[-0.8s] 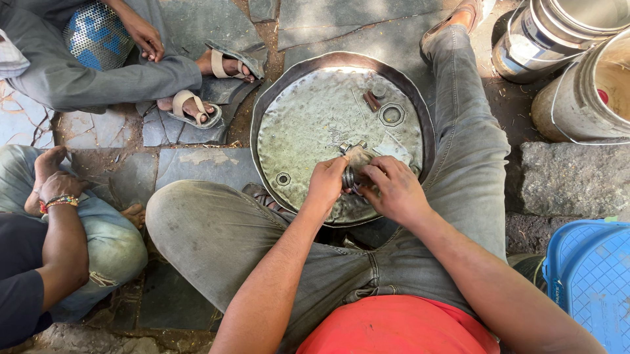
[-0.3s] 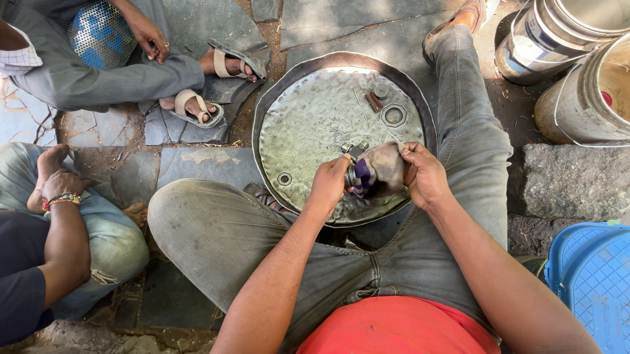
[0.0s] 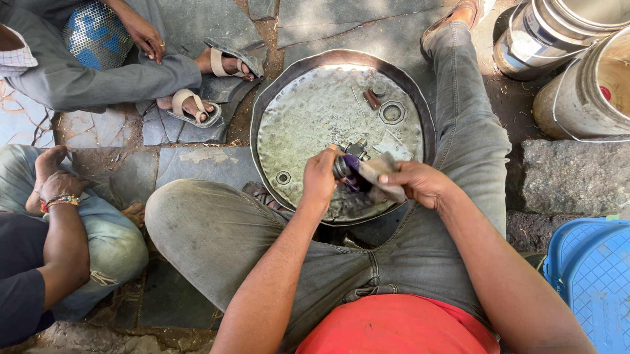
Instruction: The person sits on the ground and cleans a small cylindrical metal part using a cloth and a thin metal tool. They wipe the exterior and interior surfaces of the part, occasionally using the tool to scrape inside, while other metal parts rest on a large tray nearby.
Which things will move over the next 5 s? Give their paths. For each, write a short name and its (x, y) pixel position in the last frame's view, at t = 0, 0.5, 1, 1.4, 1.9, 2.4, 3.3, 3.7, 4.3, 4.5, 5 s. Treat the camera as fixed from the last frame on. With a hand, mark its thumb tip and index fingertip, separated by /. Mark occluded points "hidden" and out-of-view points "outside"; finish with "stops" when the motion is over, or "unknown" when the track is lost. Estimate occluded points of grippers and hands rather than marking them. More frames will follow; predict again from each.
small cylindrical metal part: (342, 167) (327, 159) (313, 154) (301, 146) (319, 153) (355, 176) (359, 192) stops
beige and purple striped cloth: (377, 177) (373, 174) (361, 184) (348, 175) (368, 194) (390, 163) (376, 174) (380, 165) (376, 175) (378, 168) (374, 184)
left hand: (332, 148)/(346, 160) (316, 140)/(333, 149) (299, 132)/(318, 139) (287, 129)/(306, 133) (306, 131)/(325, 138) (353, 153)/(360, 167) (354, 170)/(359, 167) (358, 163)/(360, 163) (359, 163)/(357, 157) stops
right hand: (383, 176)/(375, 177) (407, 155)/(393, 154) (386, 167)/(368, 170) (378, 196)/(365, 189) (383, 187)/(365, 171) (384, 173)/(382, 158) (374, 193)/(370, 172) (371, 187)/(371, 169) (372, 185)/(372, 174) (368, 189)/(368, 175) (373, 186)/(373, 172)

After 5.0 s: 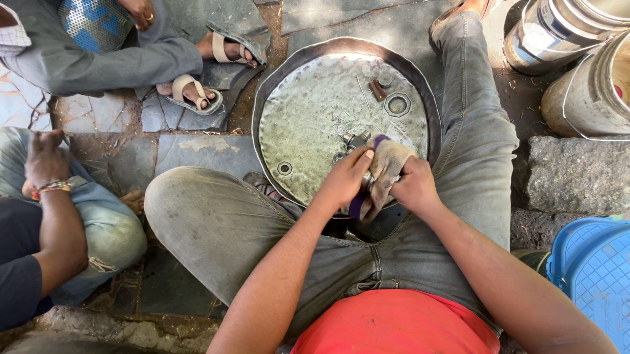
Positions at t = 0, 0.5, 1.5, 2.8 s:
small cylindrical metal part: (366, 179) (365, 179) (364, 180) (335, 159)
beige and purple striped cloth: (382, 174) (382, 170) (376, 189) (393, 175)
left hand: (369, 151)/(369, 145) (364, 150)/(365, 145) (360, 151)/(364, 141) (320, 126)/(349, 148)
right hand: (381, 176)/(382, 162) (378, 173)/(379, 158) (373, 182)/(370, 178) (400, 155)/(385, 149)

